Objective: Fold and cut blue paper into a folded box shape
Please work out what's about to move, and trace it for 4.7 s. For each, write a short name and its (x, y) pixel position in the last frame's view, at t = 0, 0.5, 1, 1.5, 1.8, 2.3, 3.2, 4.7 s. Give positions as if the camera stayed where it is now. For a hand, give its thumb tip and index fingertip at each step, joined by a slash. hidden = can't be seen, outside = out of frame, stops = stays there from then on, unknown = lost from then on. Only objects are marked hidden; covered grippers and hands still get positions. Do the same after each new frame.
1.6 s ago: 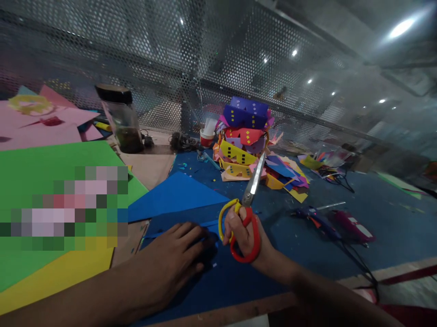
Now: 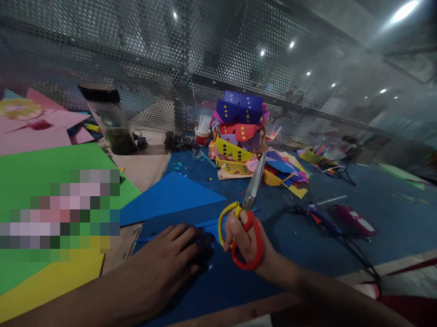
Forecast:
scissors with red and yellow handles: (248, 205) (248, 208) (238, 183) (239, 188) stops
folded blue paper piece: (212, 229) (214, 229) (216, 229) (217, 227) (217, 229) (221, 226) (218, 229) (217, 239)
left hand: (198, 264)/(214, 251) (199, 262)/(216, 249) (189, 250)/(210, 248) (189, 245)/(208, 247) (188, 241)/(208, 243) (201, 241)/(210, 235) (203, 243)/(204, 235) (200, 228)/(201, 237)
right hand: (226, 216)/(227, 243) (232, 219)/(234, 244) (234, 190)/(242, 186) (225, 209)/(224, 208) (220, 224)/(224, 219) (228, 222)/(230, 217) (220, 221)/(216, 218) (212, 234)/(210, 230)

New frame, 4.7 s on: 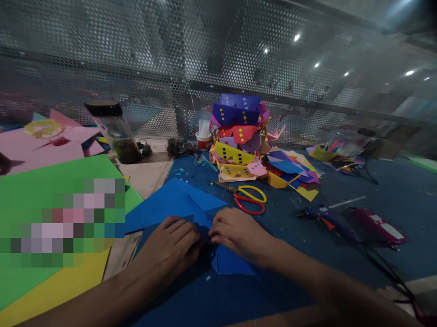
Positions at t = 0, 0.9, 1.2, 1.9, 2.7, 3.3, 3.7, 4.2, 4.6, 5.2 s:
left hand: (197, 237)/(199, 246) (197, 240)/(200, 246) (198, 239)/(200, 246) (192, 248)/(200, 250) (189, 261)/(203, 249) (191, 262)/(203, 250) (191, 261)/(204, 250) (188, 260)/(206, 247) (190, 259)/(205, 249) (191, 260)/(203, 252)
right hand: (211, 242)/(209, 237) (210, 241)/(209, 238) (209, 242)/(209, 238) (210, 240)/(209, 239) (208, 240)/(210, 238) (209, 240)/(211, 238) (209, 240)/(211, 238) (211, 233)/(210, 232) (212, 237)/(210, 235) (212, 237)/(209, 234)

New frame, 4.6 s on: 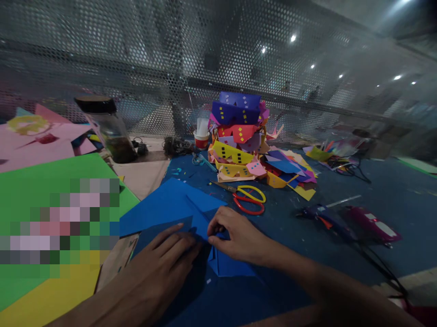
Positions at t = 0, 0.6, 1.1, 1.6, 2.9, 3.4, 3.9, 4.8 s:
scissors with red and yellow handles: (237, 193) (237, 193) (237, 193) (237, 193) (238, 192) (228, 200) (224, 202) (220, 204)
left hand: (190, 262)/(204, 251) (191, 263)/(202, 254) (191, 265)/(197, 258) (186, 260)/(208, 249) (185, 256)/(208, 248) stops
right hand: (212, 239)/(209, 236) (212, 239)/(209, 235) (207, 245)/(207, 235) (220, 224)/(216, 219) (237, 202)/(239, 192) (211, 212)/(216, 236) (209, 218)/(216, 242) (204, 220)/(211, 243)

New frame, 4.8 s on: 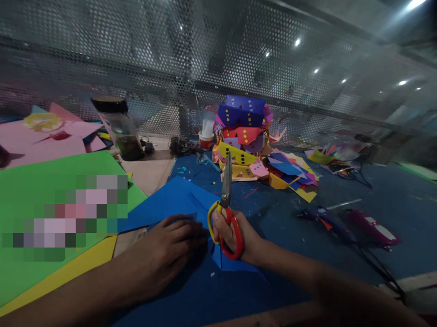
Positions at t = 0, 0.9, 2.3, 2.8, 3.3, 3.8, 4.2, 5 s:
scissors with red and yellow handles: (225, 202) (220, 205) (226, 205) (227, 202) (234, 197) (231, 201) (229, 202) (224, 203)
left hand: (189, 250)/(213, 245) (178, 250)/(209, 246) (180, 245)/(205, 245) (179, 245)/(204, 246) (184, 246)/(210, 245) (181, 247)/(210, 246) stops
right hand: (210, 216)/(216, 238) (206, 220)/(211, 239) (211, 217)/(216, 240) (214, 213)/(216, 240) (221, 203)/(222, 231) (218, 210)/(221, 236) (214, 214)/(219, 239) (211, 213)/(214, 240)

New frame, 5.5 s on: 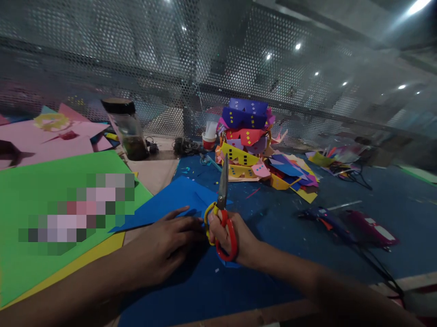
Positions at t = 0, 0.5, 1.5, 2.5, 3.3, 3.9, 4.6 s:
scissors with red and yellow handles: (221, 203) (233, 199) (248, 193) stops
folded blue paper piece: (224, 260) (223, 248) (225, 239) (218, 229) (216, 191) (213, 197) (205, 208)
left hand: (183, 245)/(212, 243) (183, 243)/(210, 243) (193, 243)/(208, 243) (194, 226)/(201, 223) (190, 219)/(190, 217) (212, 237)/(216, 231) (203, 217)/(202, 215)
right hand: (208, 215)/(211, 237) (217, 210)/(221, 235) (232, 216)/(237, 216) (220, 227)/(220, 222) (231, 204)/(221, 200) (225, 217)/(228, 216) (231, 209)/(229, 211)

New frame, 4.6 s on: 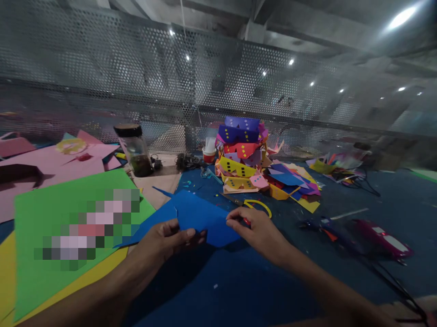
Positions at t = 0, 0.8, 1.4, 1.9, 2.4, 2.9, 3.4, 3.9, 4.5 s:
left hand: (200, 230)/(200, 228) (184, 216)/(178, 219) (183, 214)/(179, 218) (184, 218)/(179, 218) (183, 219)/(178, 219) (183, 215)/(179, 219) (183, 214)/(179, 215) (180, 210)/(177, 216) (183, 211)/(180, 214)

